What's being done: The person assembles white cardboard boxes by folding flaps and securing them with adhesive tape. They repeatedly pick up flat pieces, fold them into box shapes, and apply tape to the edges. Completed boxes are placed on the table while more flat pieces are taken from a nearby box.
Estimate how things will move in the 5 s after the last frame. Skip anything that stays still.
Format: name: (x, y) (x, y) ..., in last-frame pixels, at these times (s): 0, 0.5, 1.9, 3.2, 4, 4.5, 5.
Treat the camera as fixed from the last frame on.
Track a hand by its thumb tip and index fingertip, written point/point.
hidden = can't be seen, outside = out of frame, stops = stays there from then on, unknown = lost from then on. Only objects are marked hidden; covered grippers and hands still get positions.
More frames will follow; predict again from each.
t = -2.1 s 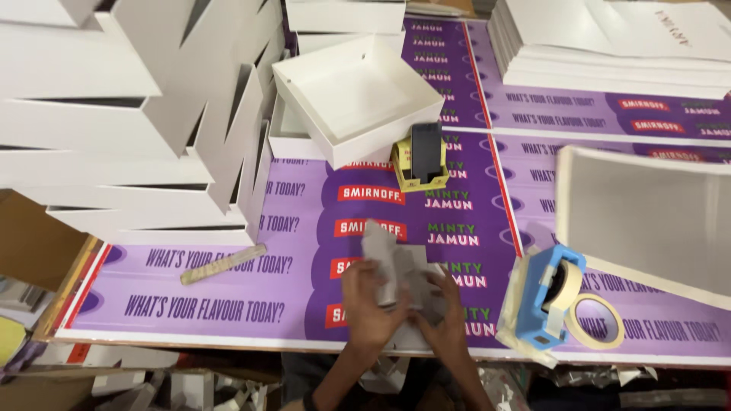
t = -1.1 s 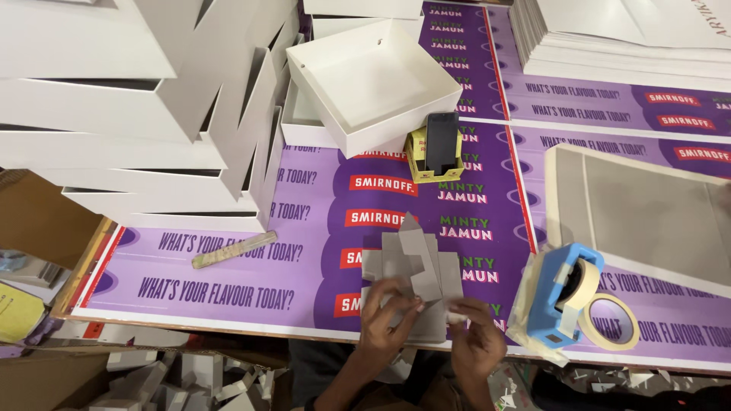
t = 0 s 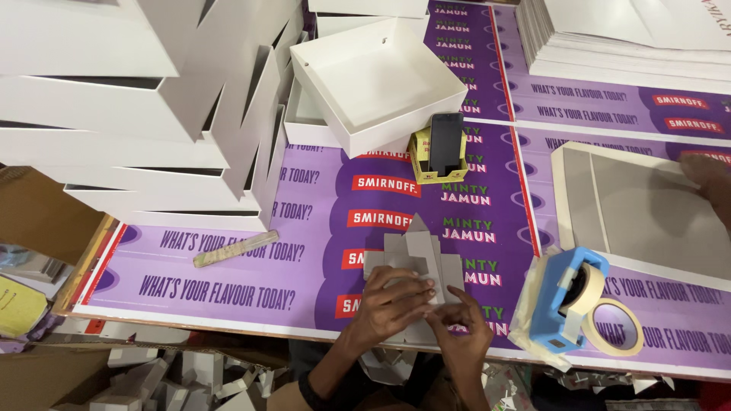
small grey cardboard box: (420, 263) (430, 313) (420, 257) (414, 251) (416, 253) (422, 258) (426, 258)
left hand: (429, 309)/(429, 295) (386, 319)/(362, 264) (437, 298)/(442, 278) (426, 294)/(429, 285) (430, 292)/(433, 283) (428, 299)/(439, 285) (427, 318)/(430, 292)
right hand: (428, 311)/(449, 285) (473, 334)/(467, 308) (447, 295)/(444, 288) (569, 324)/(564, 327) (568, 332)/(622, 323) (552, 361)/(635, 358) (438, 294)/(490, 261)

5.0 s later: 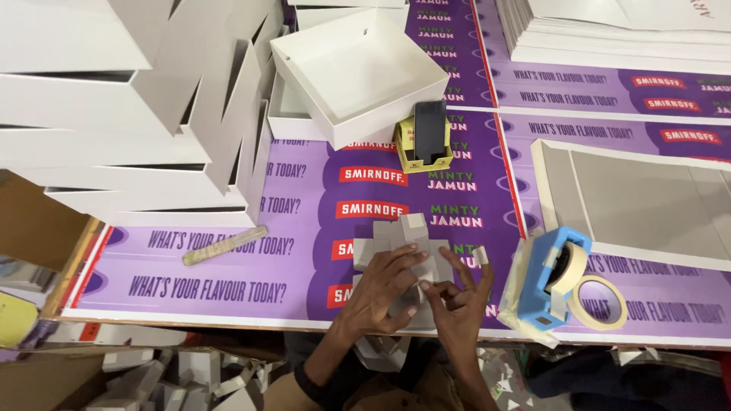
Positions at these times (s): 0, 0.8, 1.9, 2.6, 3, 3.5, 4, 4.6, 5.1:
small grey cardboard box: (413, 249) (418, 251) (415, 267) (408, 259) (413, 264) (412, 260) (415, 259) (295, 313) hidden
small grey cardboard box: (386, 249) (386, 249) (386, 249) (386, 249) (386, 249) (386, 249) (386, 249) (386, 249) (392, 281)
left hand: (416, 308)/(418, 283) (411, 280)/(425, 264) (397, 295)/(403, 277) (411, 298)/(411, 290) (409, 306)/(409, 284) (419, 303)/(425, 285) (421, 310)/(427, 277) (379, 297)/(370, 269) (380, 299)/(342, 262)
right hand: (426, 284)/(477, 249) (425, 290)/(452, 264) (420, 304)/(450, 272) (434, 311)/(443, 295) (425, 299)/(461, 265) (422, 299)/(440, 270) (423, 301)/(457, 271) (334, 375)/(333, 332) (420, 278)/(460, 248)

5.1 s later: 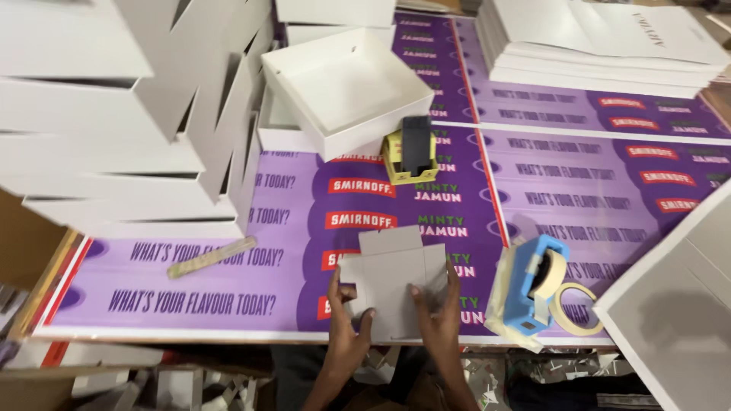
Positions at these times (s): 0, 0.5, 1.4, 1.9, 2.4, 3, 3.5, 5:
small grey cardboard box: (394, 285) (413, 300) (436, 331) (452, 286) (430, 249) (468, 229) (491, 230) (472, 232)
left hand: (374, 310)/(337, 273) (362, 305)/(361, 294) (378, 322)/(385, 302) (415, 316)/(417, 287) (410, 302)/(415, 287) stops
right hand: (413, 289)/(451, 260) (418, 324)/(414, 313) (422, 360)/(440, 341) (420, 317)/(426, 299) (419, 303)/(419, 298) (531, 331)/(549, 322) (545, 326)/(545, 325) (519, 372)/(569, 358)

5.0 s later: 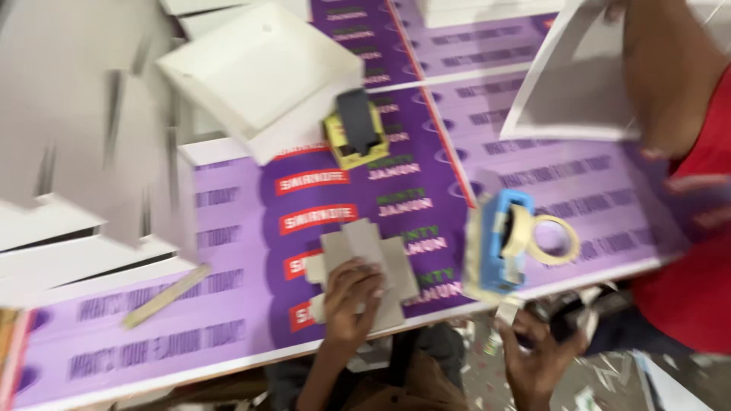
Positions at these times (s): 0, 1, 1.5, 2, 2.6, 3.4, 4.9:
small grey cardboard box: (362, 251) (358, 249) (359, 250) (357, 249) (329, 261) (358, 253) (364, 245)
left hand: (377, 287)/(378, 275) (385, 297)/(382, 267) (369, 288)/(369, 269) (369, 299)/(368, 272) (321, 284)/(305, 278) (367, 299)/(368, 286) (384, 302)/(379, 275)
right hand: (494, 326)/(537, 302) (389, 284)/(419, 237) (385, 288)/(410, 245) (379, 290)/(395, 245) (378, 279)/(399, 245) (375, 292)/(385, 270) (385, 284)/(396, 254)

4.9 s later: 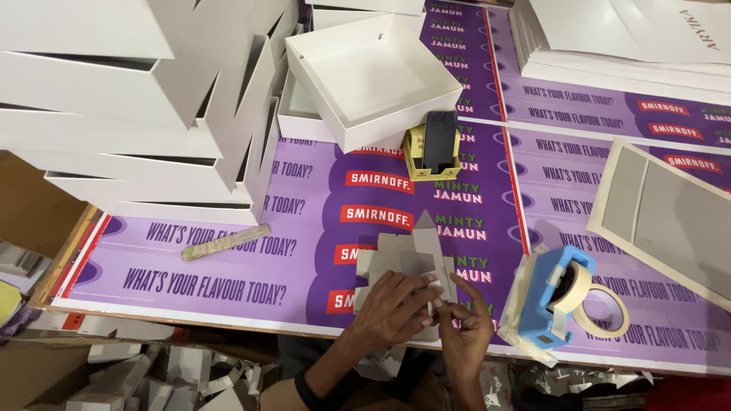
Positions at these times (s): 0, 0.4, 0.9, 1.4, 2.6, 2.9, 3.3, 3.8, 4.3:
small grey cardboard box: (426, 258) (424, 256) (422, 319) (395, 282) (414, 255) (414, 254) (412, 255) (412, 257) (406, 251)
left hand: (432, 318)/(436, 291) (434, 300)/(435, 287) (389, 298)/(379, 256) (407, 291)/(394, 254) (423, 294)/(422, 279) (422, 294)/(423, 280) (425, 292)/(424, 278) (418, 291)/(422, 277) (412, 290)/(413, 278)
right hand: (436, 302)/(453, 277) (428, 303)/(452, 279) (469, 326)/(465, 303) (446, 309)/(463, 281) (422, 294)/(424, 285) (423, 297)/(425, 285) (426, 296)/(424, 289) (422, 297)/(421, 287) (566, 339)/(576, 330)

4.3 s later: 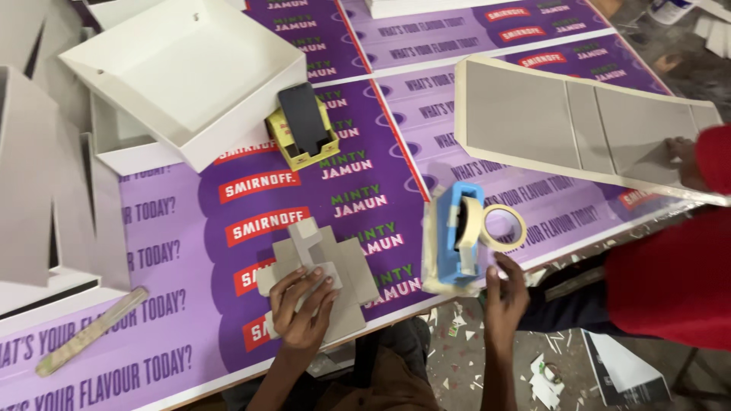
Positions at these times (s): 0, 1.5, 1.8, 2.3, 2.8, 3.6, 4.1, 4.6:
small grey cardboard box: (313, 256) (316, 257) (324, 257) (318, 258) (316, 251) (322, 250) (324, 251) (294, 276)
left hand: (335, 291)/(328, 282) (324, 292)/(329, 280) (327, 293)/(331, 280) (333, 308)/(327, 281) (336, 317)/(326, 286) (318, 287)/(325, 266) (324, 290)/(322, 264) (313, 291)/(285, 282)
right hand: (491, 270)/(497, 256) (471, 286)/(510, 272) (498, 314)/(544, 296) (347, 290)/(389, 237) (351, 285)/(388, 242) (347, 284)/(364, 245) (347, 289)/(363, 244) (346, 271)/(368, 228)

